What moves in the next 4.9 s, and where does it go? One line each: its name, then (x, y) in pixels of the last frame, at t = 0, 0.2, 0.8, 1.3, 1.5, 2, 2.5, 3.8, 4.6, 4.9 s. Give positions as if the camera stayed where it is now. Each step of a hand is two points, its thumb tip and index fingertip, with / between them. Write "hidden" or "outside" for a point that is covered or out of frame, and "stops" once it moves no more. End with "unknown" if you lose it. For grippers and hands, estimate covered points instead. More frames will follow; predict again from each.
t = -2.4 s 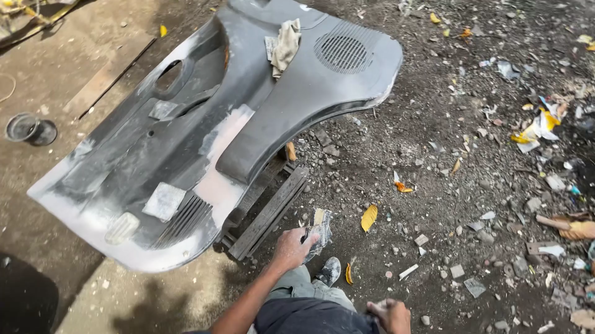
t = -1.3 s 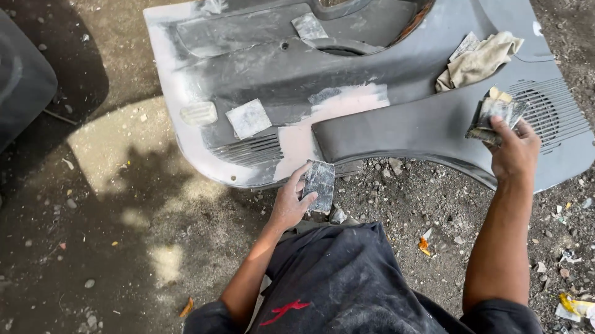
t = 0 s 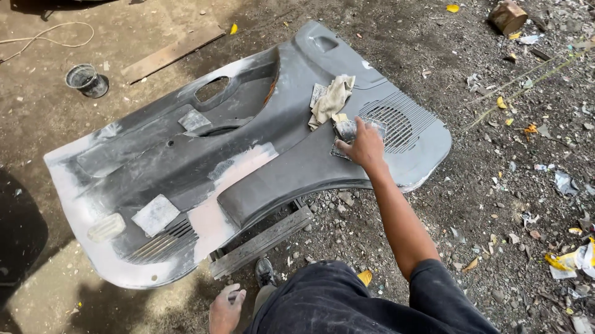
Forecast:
dark worn sandpaper piece: hidden hidden (279, 188) (271, 187) (276, 194) (268, 194) (277, 209) (241, 275) (212, 265) (217, 243)
folded dark sandpaper bundle: (347, 130) (352, 118) (326, 198) (337, 212) (332, 215) (333, 201) (328, 129) stops
narrow dusty sandpaper piece: (342, 148) (345, 134) stops
left hand: (244, 293)/(237, 287) (246, 275)/(240, 269) (289, 196)/(285, 185) (269, 182)/(270, 178) (275, 189)/(273, 178) (270, 210)/(266, 186) (279, 227)/(275, 197) (231, 266)/(234, 263) (211, 270)/(212, 265) (197, 287)/(208, 260)
right hand: (338, 141)/(357, 118) (348, 131)/(357, 118) (316, 211)/(327, 183) (328, 224)/(336, 195) (323, 228)/(337, 207) (321, 216)/(336, 191) (295, 217)/(293, 188) (246, 267)/(240, 264) (221, 255)/(215, 258) (220, 244)/(219, 243)

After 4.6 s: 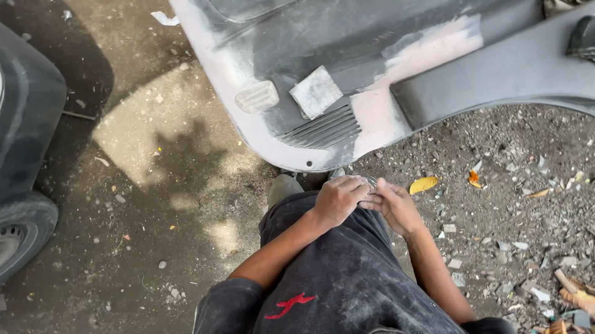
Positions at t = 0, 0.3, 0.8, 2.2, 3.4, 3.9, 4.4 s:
dark worn sandpaper piece: (369, 186) (380, 164) (385, 145) (386, 147) (406, 166) (432, 150) (390, 163)
left hand: (364, 190)/(367, 186) (359, 207)/(373, 181) (382, 43)/outside (383, 59)/outside (387, 66)/(401, 1) (385, 65)/(398, 2) (381, 69)/(395, 4)
right hand: (389, 179)/(371, 179) (380, 165)/(376, 163) (386, 141)/(395, 144) (384, 156)/(393, 138) (407, 164)/(414, 167) (422, 150)/(422, 164) (393, 156)/(394, 170)

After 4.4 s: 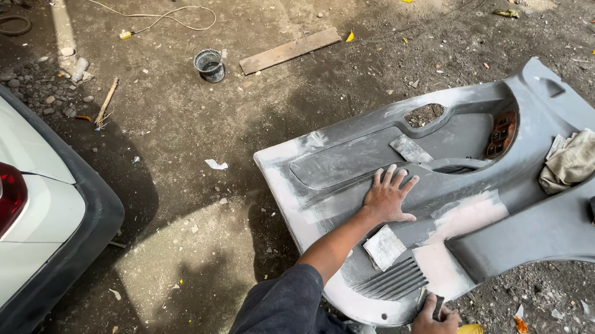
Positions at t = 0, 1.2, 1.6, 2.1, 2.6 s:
dark worn sandpaper piece: (430, 302) (465, 287) (468, 283) (461, 293) (456, 302)
left hand: (413, 222)/(416, 177) (420, 215)/(423, 169) (424, 220)/(428, 176) (424, 227)/(430, 181) (428, 229)/(433, 182)
right hand: (432, 295)/(437, 310) (450, 279)/(456, 293) (464, 280)/(471, 294) unknown

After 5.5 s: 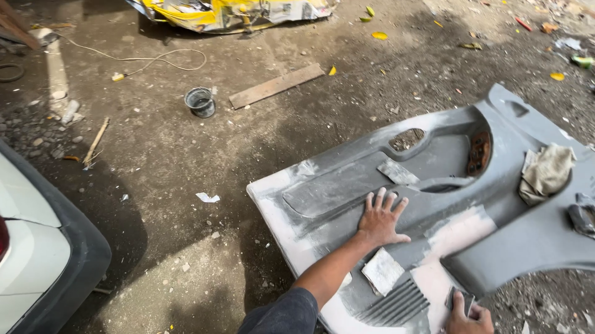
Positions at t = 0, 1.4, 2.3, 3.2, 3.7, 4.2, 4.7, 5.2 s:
dark worn sandpaper piece: (459, 301) (417, 311) (422, 306) (408, 325) (446, 298) (418, 331) (448, 304) (424, 327)
left hand: (410, 247)/(407, 203) (386, 239)/(383, 199) (389, 235)/(386, 192) (387, 240)/(385, 197) (392, 241)/(388, 198) stops
right hand: (456, 295)/(465, 312) (417, 300)/(420, 315) (421, 299)/(427, 315) (409, 320)/(413, 332) (434, 301)/(439, 315) (423, 317)/(424, 333) (439, 301)/(445, 319) (418, 320)/(430, 319)

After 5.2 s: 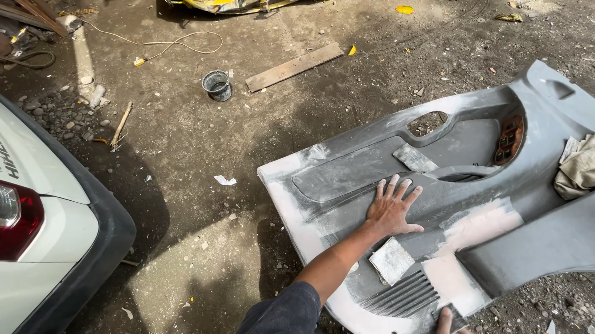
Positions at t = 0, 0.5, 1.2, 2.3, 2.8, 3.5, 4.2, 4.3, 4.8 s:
dark worn sandpaper piece: (452, 317) (465, 297) (460, 297) (452, 306) (457, 301) (464, 293) (466, 280) (462, 286) (434, 310)
left hand: (422, 233)/(419, 187) (421, 232)/(420, 187) (410, 228)/(407, 184) (426, 236)/(424, 191) (425, 240)/(422, 194) (424, 238)/(423, 192) (422, 235)/(421, 189) stops
right hand: (446, 309)/(458, 309) (458, 293)/(464, 308) (451, 292)/(455, 309) (452, 300)/(455, 297) unknown

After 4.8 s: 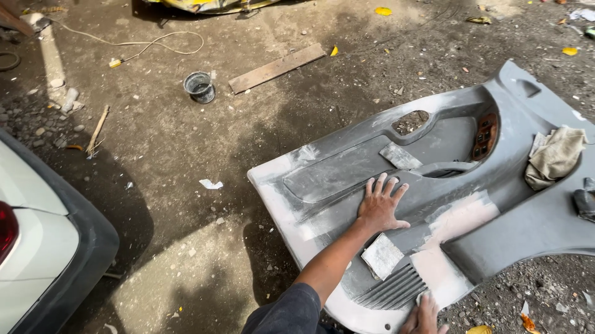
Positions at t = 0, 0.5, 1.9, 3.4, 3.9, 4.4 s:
dark worn sandpaper piece: (424, 299) (434, 277) (406, 289) (424, 271) hidden hidden
left hand: (408, 226)/(408, 182) (401, 227)/(400, 185) (389, 214)/(386, 173) (390, 208)/(386, 170) (380, 210)/(375, 174) (382, 211)/(379, 172)
right hand: (422, 297)/(433, 286) (427, 283)/(434, 270) (403, 287)/(413, 274) (411, 277)/(417, 263) (398, 276)/(414, 266) (390, 270)/(420, 268)

